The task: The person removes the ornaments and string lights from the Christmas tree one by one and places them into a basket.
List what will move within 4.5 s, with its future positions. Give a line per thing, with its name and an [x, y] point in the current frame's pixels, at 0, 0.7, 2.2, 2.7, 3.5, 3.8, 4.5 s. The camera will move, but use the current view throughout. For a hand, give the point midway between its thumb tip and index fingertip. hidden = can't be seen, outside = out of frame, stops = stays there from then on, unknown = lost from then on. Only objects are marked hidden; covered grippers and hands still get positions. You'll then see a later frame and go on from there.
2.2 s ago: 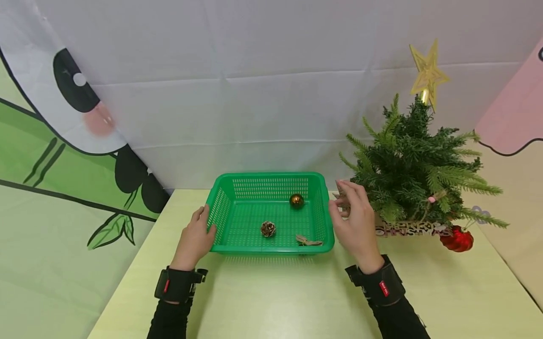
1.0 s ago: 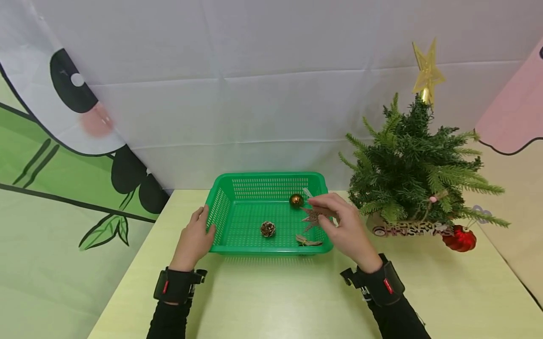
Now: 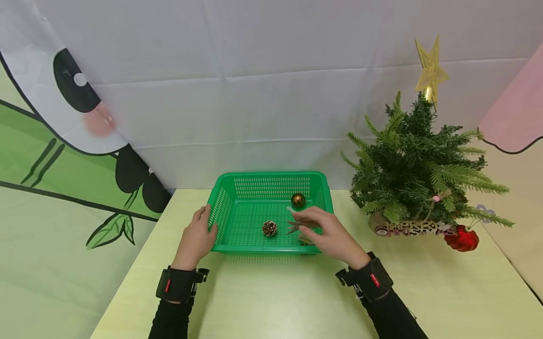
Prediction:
right hand: [288, 222] [290, 223] [418, 197] [422, 198] [418, 210] [425, 206] [439, 211]

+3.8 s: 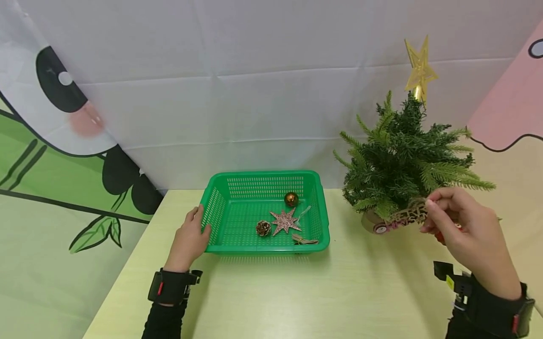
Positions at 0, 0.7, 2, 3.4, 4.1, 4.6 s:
Merry Christmas lettering ornament: [405, 218] [413, 226] [378, 228] [302, 224] [272, 229] [271, 232]
right hand: [415, 204] [429, 209] [406, 207] [320, 225] [273, 230] [268, 236]

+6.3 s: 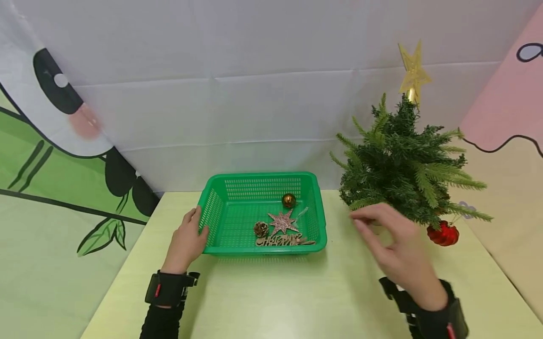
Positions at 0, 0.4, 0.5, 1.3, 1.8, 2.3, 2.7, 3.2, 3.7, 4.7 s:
red ribbed ball ornament: [443, 234] [443, 234] [443, 234] [445, 234] [462, 236] [468, 216] [464, 219] [457, 225] [453, 235] hidden
right hand: [347, 219] [513, 200] [510, 202] [446, 217] [465, 216] [477, 206] [480, 206] [467, 214] [455, 218] unknown

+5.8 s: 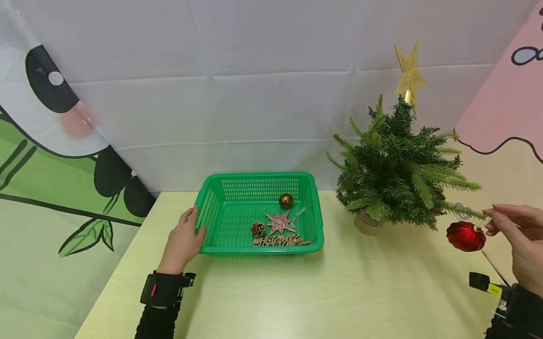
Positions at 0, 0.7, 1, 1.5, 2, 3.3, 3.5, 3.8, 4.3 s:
red ribbed ball ornament: [466, 236] [453, 245] [412, 243] [333, 243] [290, 235] [271, 219] stops
right hand: [482, 206] [467, 215] [429, 221] [334, 227] [282, 223] [279, 228] [287, 229] [320, 233] unknown

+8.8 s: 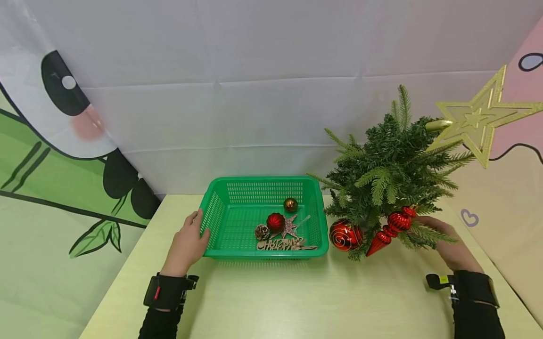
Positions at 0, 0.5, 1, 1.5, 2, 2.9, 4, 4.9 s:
long red finial ornament: [391, 230] [391, 230] [387, 228] [385, 228] [386, 230] [442, 231] [441, 233] [446, 235]

